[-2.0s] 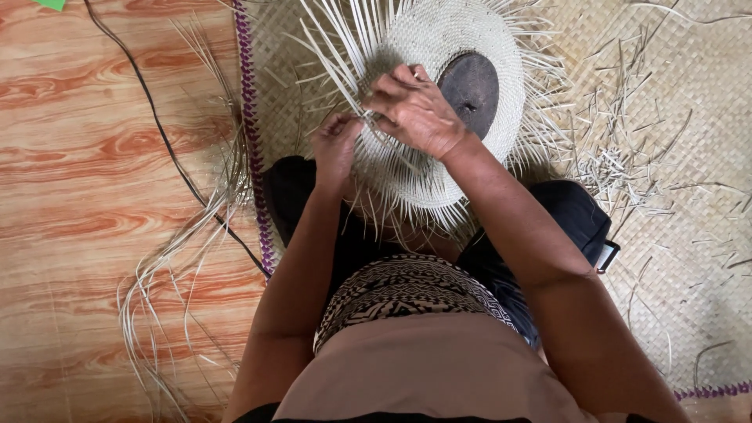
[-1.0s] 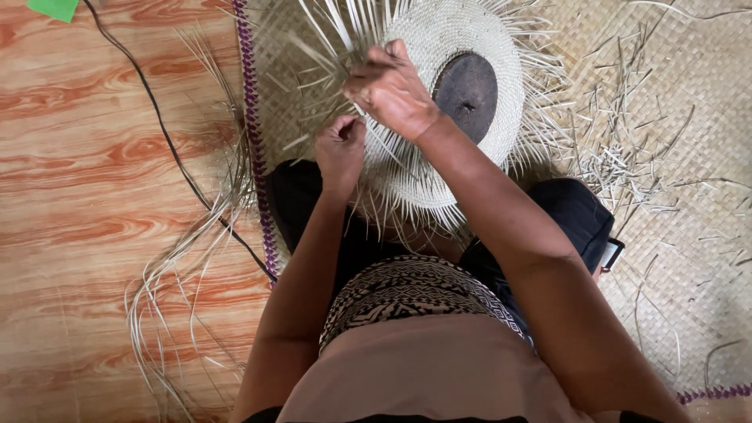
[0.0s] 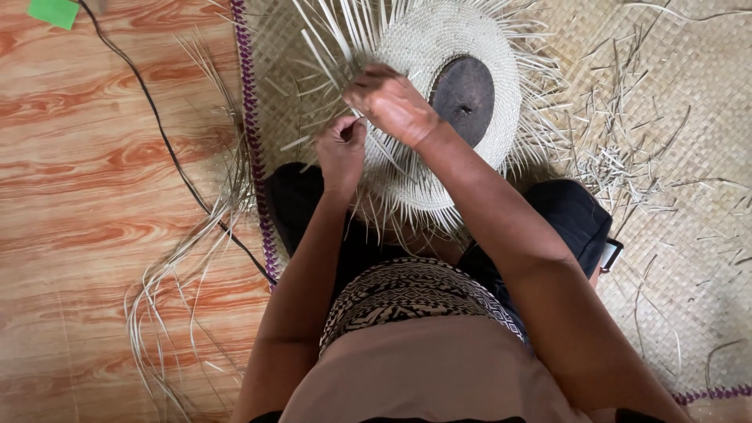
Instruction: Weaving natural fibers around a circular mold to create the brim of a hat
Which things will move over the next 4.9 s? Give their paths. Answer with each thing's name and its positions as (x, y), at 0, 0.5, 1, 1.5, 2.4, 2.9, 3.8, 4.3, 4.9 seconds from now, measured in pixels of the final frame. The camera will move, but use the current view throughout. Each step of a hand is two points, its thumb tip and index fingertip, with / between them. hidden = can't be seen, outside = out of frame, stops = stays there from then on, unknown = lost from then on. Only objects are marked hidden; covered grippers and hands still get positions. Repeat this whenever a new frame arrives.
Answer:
left hand: (360, 127)/(362, 124) (362, 125)/(361, 117) (359, 118)/(356, 118) (366, 118)/(359, 113) (346, 116)/(349, 115) (355, 126)/(353, 123) stops
right hand: (370, 94)/(361, 100) (367, 103)/(367, 107) (379, 122)/(371, 122) (366, 107)/(363, 104) (364, 135)/(367, 128) (376, 110)/(373, 114) (377, 114)/(371, 107) (368, 117)/(373, 120) (355, 96)/(372, 106)

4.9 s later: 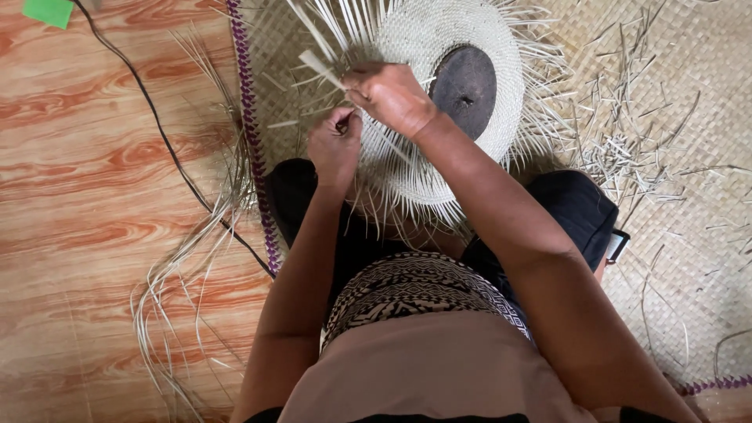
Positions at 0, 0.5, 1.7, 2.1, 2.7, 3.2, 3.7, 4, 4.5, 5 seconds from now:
left hand: (356, 119)/(355, 114) (358, 116)/(357, 109) (360, 116)/(358, 105) (359, 115)/(359, 105) (362, 106)/(356, 105) (362, 108)/(354, 100) (349, 119)/(352, 113) (343, 110)/(349, 106) (350, 111)/(355, 117) (356, 113)/(358, 110)
right hand: (352, 91)/(370, 101) (358, 90)/(356, 94) (366, 101)/(366, 103) (367, 97)/(369, 90) (377, 114)/(371, 112) (362, 101)/(358, 100) (364, 130)/(366, 121) (367, 128)/(373, 121) (374, 124)/(367, 117) (366, 123)/(372, 120)

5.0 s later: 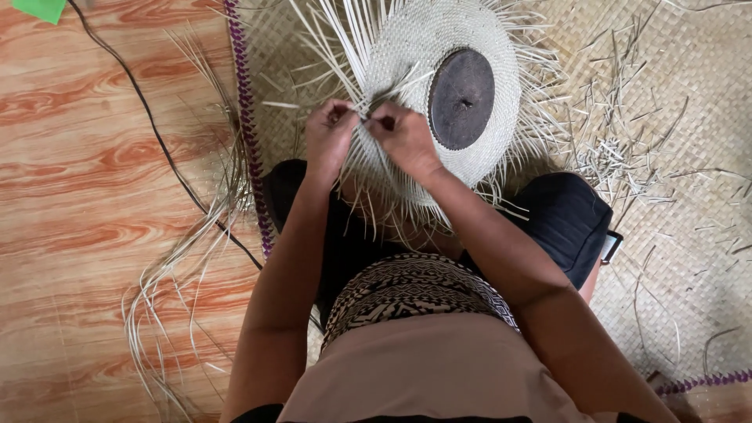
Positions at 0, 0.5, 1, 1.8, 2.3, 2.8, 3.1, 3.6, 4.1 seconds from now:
right hand: (365, 126)/(370, 122) (385, 90)/(380, 97) (386, 78)/(389, 79) (351, 102)/(360, 100) (370, 117)/(373, 122) (352, 81)/(354, 85) (366, 104)/(373, 110) (357, 79)/(367, 85) (361, 99)/(357, 96)

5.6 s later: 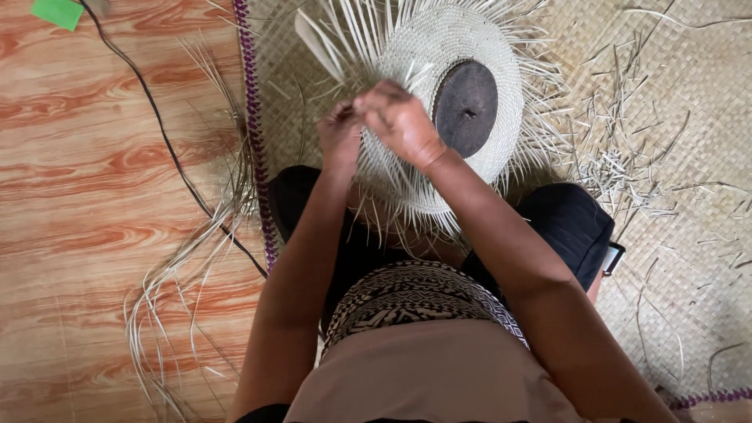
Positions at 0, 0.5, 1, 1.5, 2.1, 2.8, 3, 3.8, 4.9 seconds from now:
woven straw hat on dark mold: (444, 108) (443, 105) (436, 110) (438, 106) (436, 107) (428, 105) (437, 105) (430, 96) (427, 106)
right hand: (368, 104)/(359, 106) (369, 131)/(369, 128) (374, 106)/(372, 105) (389, 93)/(385, 96) (359, 104)/(364, 103) (367, 100)/(363, 100) (353, 72)/(353, 79) (373, 100)/(360, 100) (375, 106)/(370, 92)

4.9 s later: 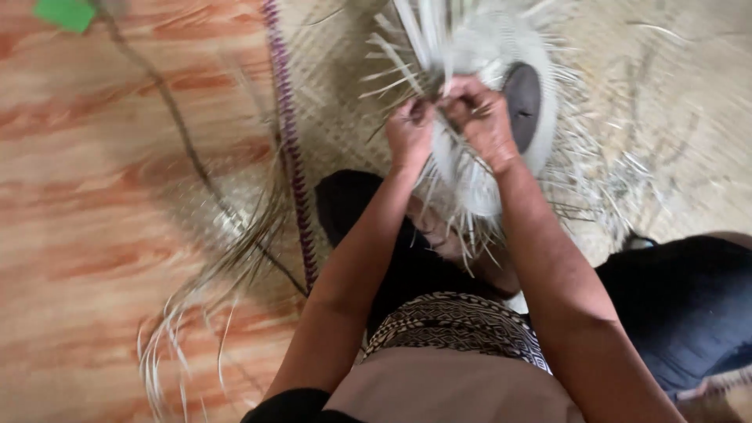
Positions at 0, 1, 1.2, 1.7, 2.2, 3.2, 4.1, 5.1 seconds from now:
left hand: (428, 106)/(429, 103) (435, 96)/(427, 91) (441, 99)/(436, 96) (428, 124)/(432, 136) (426, 118)/(421, 114) (418, 121)/(410, 121) (403, 129)/(402, 128) (401, 128)/(399, 125)
right hand: (445, 104)/(444, 90) (515, 110)/(518, 115) (510, 110)/(516, 122) (510, 109)/(507, 121) (506, 106)/(518, 112) (419, 119)/(417, 107) (400, 142)/(389, 143) (420, 117)/(416, 119)

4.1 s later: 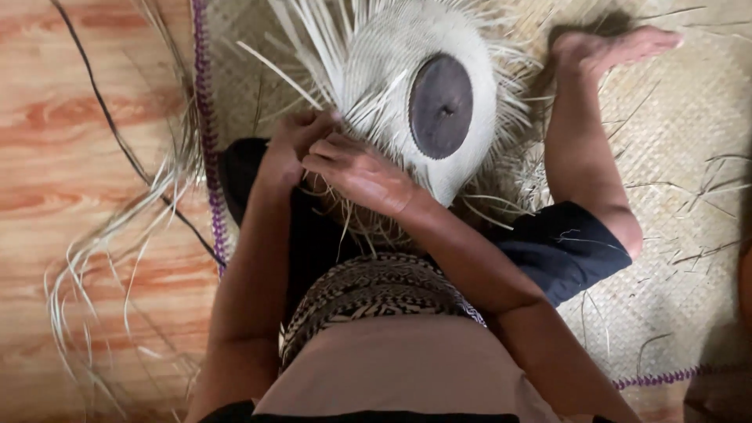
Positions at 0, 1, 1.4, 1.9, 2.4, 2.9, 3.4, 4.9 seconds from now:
woven straw hat on dark mold: (421, 106) (410, 110) (404, 113) (402, 113) (403, 112) (408, 110) (405, 113) (405, 123)
left hand: (329, 132)/(331, 130) (322, 135)/(321, 130) (325, 135)/(324, 132) (315, 133)/(319, 132) (318, 131)/(318, 124) (318, 126)/(323, 127) (318, 122)/(319, 114) (318, 127)/(322, 122)
right hand: (313, 156)/(301, 156) (342, 126)/(337, 127) (347, 105)/(340, 109) (340, 128)/(327, 106) (335, 121)/(325, 113) (337, 128)/(342, 134) (318, 99)/(318, 104) (319, 114)/(325, 108)

